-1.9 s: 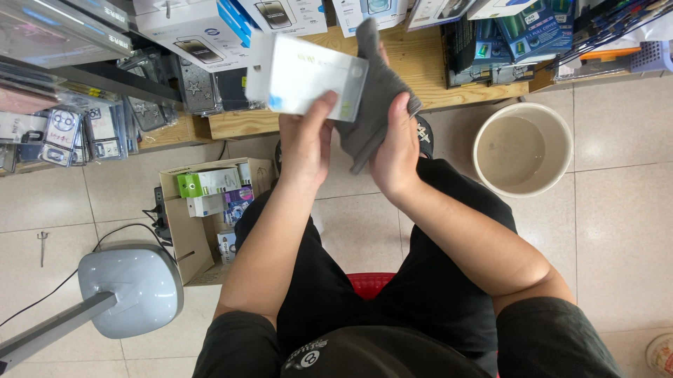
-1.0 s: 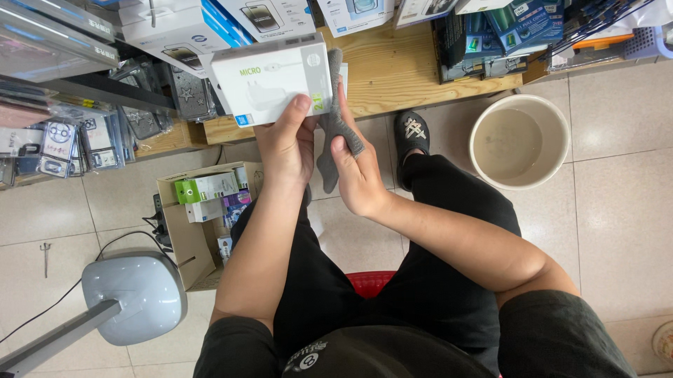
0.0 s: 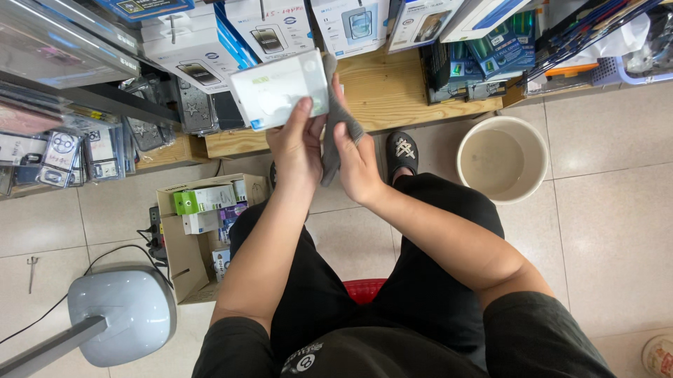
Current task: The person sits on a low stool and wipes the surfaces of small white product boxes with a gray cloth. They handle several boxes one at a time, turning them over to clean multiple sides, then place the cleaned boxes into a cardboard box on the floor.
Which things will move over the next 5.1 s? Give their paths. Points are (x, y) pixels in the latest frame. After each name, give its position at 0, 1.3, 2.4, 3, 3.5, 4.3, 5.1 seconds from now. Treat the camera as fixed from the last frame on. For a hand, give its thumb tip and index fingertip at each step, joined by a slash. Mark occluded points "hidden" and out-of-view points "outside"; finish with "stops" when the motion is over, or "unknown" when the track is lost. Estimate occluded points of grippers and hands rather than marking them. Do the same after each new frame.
small white product box: (280, 90) (306, 102) (337, 108) (312, 97) (280, 77) (340, 127) (360, 147)
gray cloth: (336, 118) (354, 97) (370, 113) (349, 144) (306, 117) (382, 85) (370, 85)
left hand: (309, 103)/(294, 87) (340, 112)/(322, 99) (355, 134)/(328, 101) (335, 118)/(293, 70) (255, 88)/(294, 76) (314, 108)/(349, 97) (349, 127)/(366, 103)
right hand: (340, 124)/(335, 85) (364, 113)/(362, 56) (408, 87)/(363, 77) (374, 95)/(339, 93) (312, 188)/(291, 137) (404, 74)/(382, 49) (389, 81)/(374, 41)

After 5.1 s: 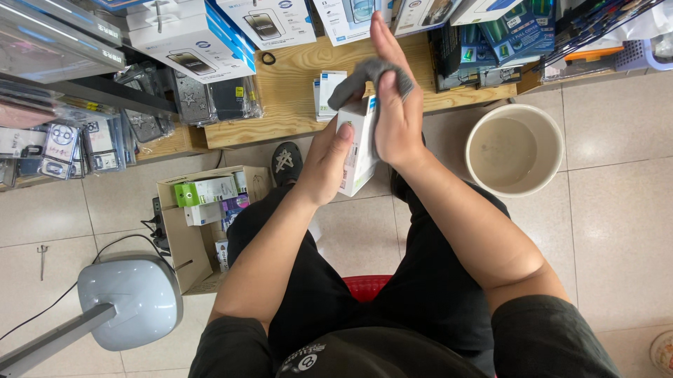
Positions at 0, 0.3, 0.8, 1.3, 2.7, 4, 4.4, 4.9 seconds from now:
small white product box: (357, 147) (305, 104) (292, 111) (282, 102) (329, 125) (319, 103) (331, 163) (316, 70)
gray cloth: (368, 80) (382, 76) (364, 92) (352, 98) (382, 111) (347, 66) (329, 95) (311, 121)
left hand: (345, 126)/(366, 98) (282, 97)/(294, 60) (254, 95)/(286, 72) (245, 86)/(277, 63) (312, 99)/(335, 75) (284, 75)/(323, 71) (289, 85)/(327, 69) (284, 78)/(316, 81)
right hand: (389, 76)/(373, 29) (419, 35)/(375, 42) (382, 54)/(358, 71) (365, 73)/(389, 95) (370, 72)/(379, 73) (346, 110)/(349, 95) (321, 146)/(319, 74) (309, 164)/(292, 109)

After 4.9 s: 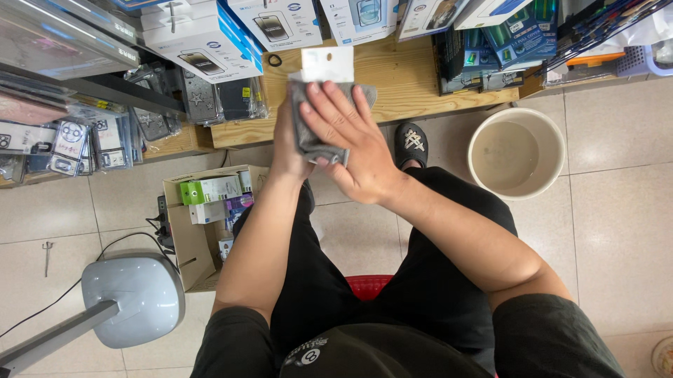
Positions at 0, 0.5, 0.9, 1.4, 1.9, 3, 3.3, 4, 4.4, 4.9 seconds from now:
small white product box: (326, 69) (357, 127) (331, 144) (270, 76) (295, 91) (338, 93) (359, 108) (334, 88) (354, 102) (332, 106)
gray cloth: (321, 118) (399, 75) (349, 83) (300, 138) (355, 133) (380, 115) (384, 92) (378, 103) (399, 90) (362, 105)
left hand: (296, 76)/(326, 80) (337, 106)/(363, 100) (316, 95)/(346, 81) (227, 79)/(284, 57) (273, 104)/(272, 59) (356, 108)/(321, 66) (362, 126)/(348, 80) (362, 114)/(308, 67) (355, 119)/(341, 92) (341, 114)/(328, 85)
right hand: (318, 159)/(302, 106) (416, 60)/(396, 37) (335, 137)/(327, 78) (311, 189)/(278, 160) (382, 100)/(352, 81) (394, 97)/(357, 67) (392, 93)/(365, 60) (388, 94)/(369, 72) (426, 75)/(418, 69) (368, 114)/(344, 95)

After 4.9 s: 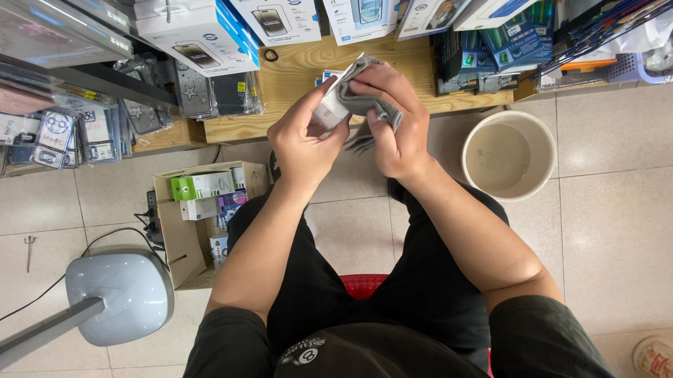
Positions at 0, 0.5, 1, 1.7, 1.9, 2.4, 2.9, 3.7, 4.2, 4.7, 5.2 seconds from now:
small white product box: (332, 103) (331, 101) (331, 98) (347, 111) (334, 153) (268, 78) (324, 91) (347, 121) (329, 109) (289, 86) (268, 91)
gray cloth: (365, 103) (366, 102) (383, 84) (385, 83) (338, 93) (296, 139) (395, 100) (385, 124) (398, 84) (307, 135) (355, 143)
left hand: (341, 112)/(330, 81) (345, 108)/(326, 84) (325, 91)/(302, 65) (318, 85)/(352, 70) (317, 85)/(354, 68) (218, 68)/(287, 57) (312, 107)/(316, 55) (343, 139)/(353, 85) (321, 98)/(308, 58) (256, 78)/(298, 81) (241, 65)/(275, 66)
right hand: (371, 113)/(346, 92) (376, 100)/(352, 86) (405, 77)/(396, 74) (392, 105)/(375, 51) (330, 139)/(328, 73) (307, 197)/(274, 157) (405, 112)/(369, 79) (396, 125)/(360, 102) (417, 84)/(395, 53) (319, 188)/(291, 150) (382, 122)/(381, 129)

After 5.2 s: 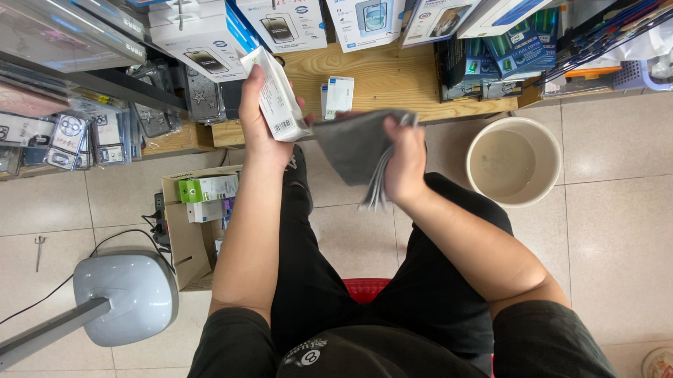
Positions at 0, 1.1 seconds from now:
small white product box: (277, 97) (267, 83)
gray cloth: (360, 147) (331, 139)
left hand: (251, 72)/(283, 72) (226, 77)/(253, 57)
right hand: (386, 127)/(385, 134) (334, 151)/(318, 116)

